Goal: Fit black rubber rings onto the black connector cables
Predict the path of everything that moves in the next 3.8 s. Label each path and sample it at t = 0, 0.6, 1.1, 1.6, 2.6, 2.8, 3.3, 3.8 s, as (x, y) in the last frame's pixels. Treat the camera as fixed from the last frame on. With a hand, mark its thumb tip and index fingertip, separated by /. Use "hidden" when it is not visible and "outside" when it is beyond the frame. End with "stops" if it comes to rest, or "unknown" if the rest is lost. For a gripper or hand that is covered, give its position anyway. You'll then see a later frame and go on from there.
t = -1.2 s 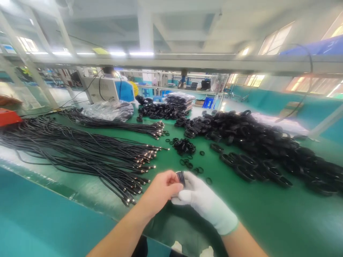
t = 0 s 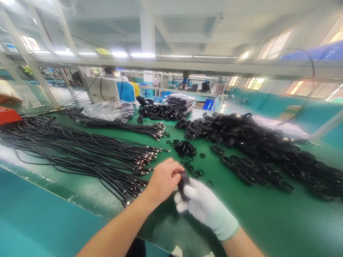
black connector cable: (184, 186) (186, 190) (186, 178) (222, 160) hidden hidden hidden hidden
left hand: (175, 174)/(185, 173) (179, 186)/(187, 175) (172, 168)/(175, 164) (171, 169)/(171, 168) (169, 189)/(173, 186) (129, 173)/(131, 172) (111, 154)/(111, 149) (114, 160)/(115, 160)
right hand: (184, 188)/(177, 182) (191, 180)/(173, 191) (183, 189)/(184, 170) (213, 169)/(216, 156) (188, 170)/(192, 159) (183, 175)/(187, 165) (185, 174)/(189, 165) (181, 175)/(185, 166)

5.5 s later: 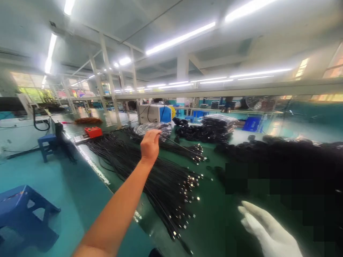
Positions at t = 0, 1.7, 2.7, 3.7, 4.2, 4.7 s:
black connector cable: (162, 137) hidden outside outside outside (267, 244)
left hand: (160, 136)/(164, 134) outside (232, 218)/(232, 229) (254, 255)/(246, 254) unknown
right hand: (248, 212)/(245, 205) outside/(324, 214) (305, 232)/(279, 225) (264, 247)/(242, 233) (289, 244)/(253, 219) (265, 224)/(248, 208)

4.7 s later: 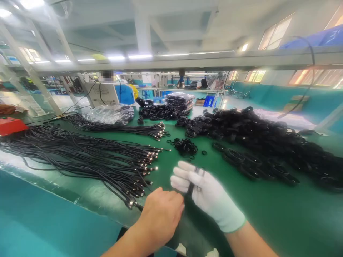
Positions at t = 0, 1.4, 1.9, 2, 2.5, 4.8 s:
black connector cable: (192, 186) (190, 185) (178, 202) (179, 202) (183, 213) (198, 220)
left hand: (178, 202)/(176, 209) (176, 191)/(176, 200) (175, 192)/(173, 190) (175, 185)/(174, 186) (178, 194)/(174, 193) unknown
right hand: (189, 173)/(182, 166) (185, 173)/(180, 166) (174, 200)/(166, 189) (171, 197)/(168, 194) (179, 202)/(171, 204) (189, 193)/(175, 195)

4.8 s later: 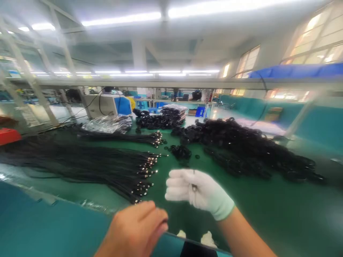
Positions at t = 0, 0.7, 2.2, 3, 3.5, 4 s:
black connector cable: (193, 190) (171, 214) (187, 195) (182, 202) (173, 225) (178, 210)
right hand: (187, 174)/(177, 178) (174, 191)/(159, 192) unknown

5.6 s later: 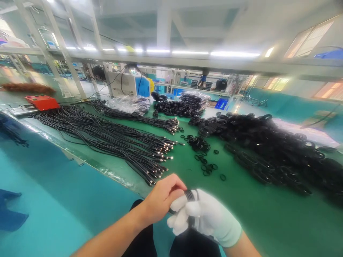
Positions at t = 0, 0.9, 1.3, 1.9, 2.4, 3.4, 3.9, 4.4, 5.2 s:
black connector cable: (191, 207) hidden hidden (202, 209) (198, 186) (203, 173) (200, 176) (199, 176) (207, 164)
left hand: (180, 192)/(185, 192) (123, 255)/(142, 226) unknown

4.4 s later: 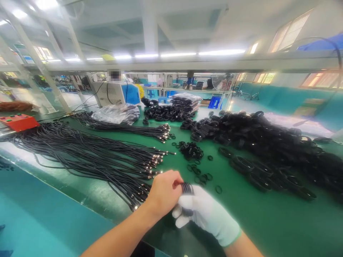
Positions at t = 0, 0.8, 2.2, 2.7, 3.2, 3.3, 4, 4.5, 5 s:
black connector cable: (188, 199) (197, 182) hidden hidden (174, 193) (179, 194) (201, 191) (202, 183) (195, 182)
small black ring tie: hidden (175, 139) hidden hidden hidden hidden (187, 199) hidden hidden
left hand: (178, 185)/(183, 187) (179, 142)/(178, 140) unknown
right hand: (179, 199)/(174, 198) (191, 179)/(187, 175) unknown

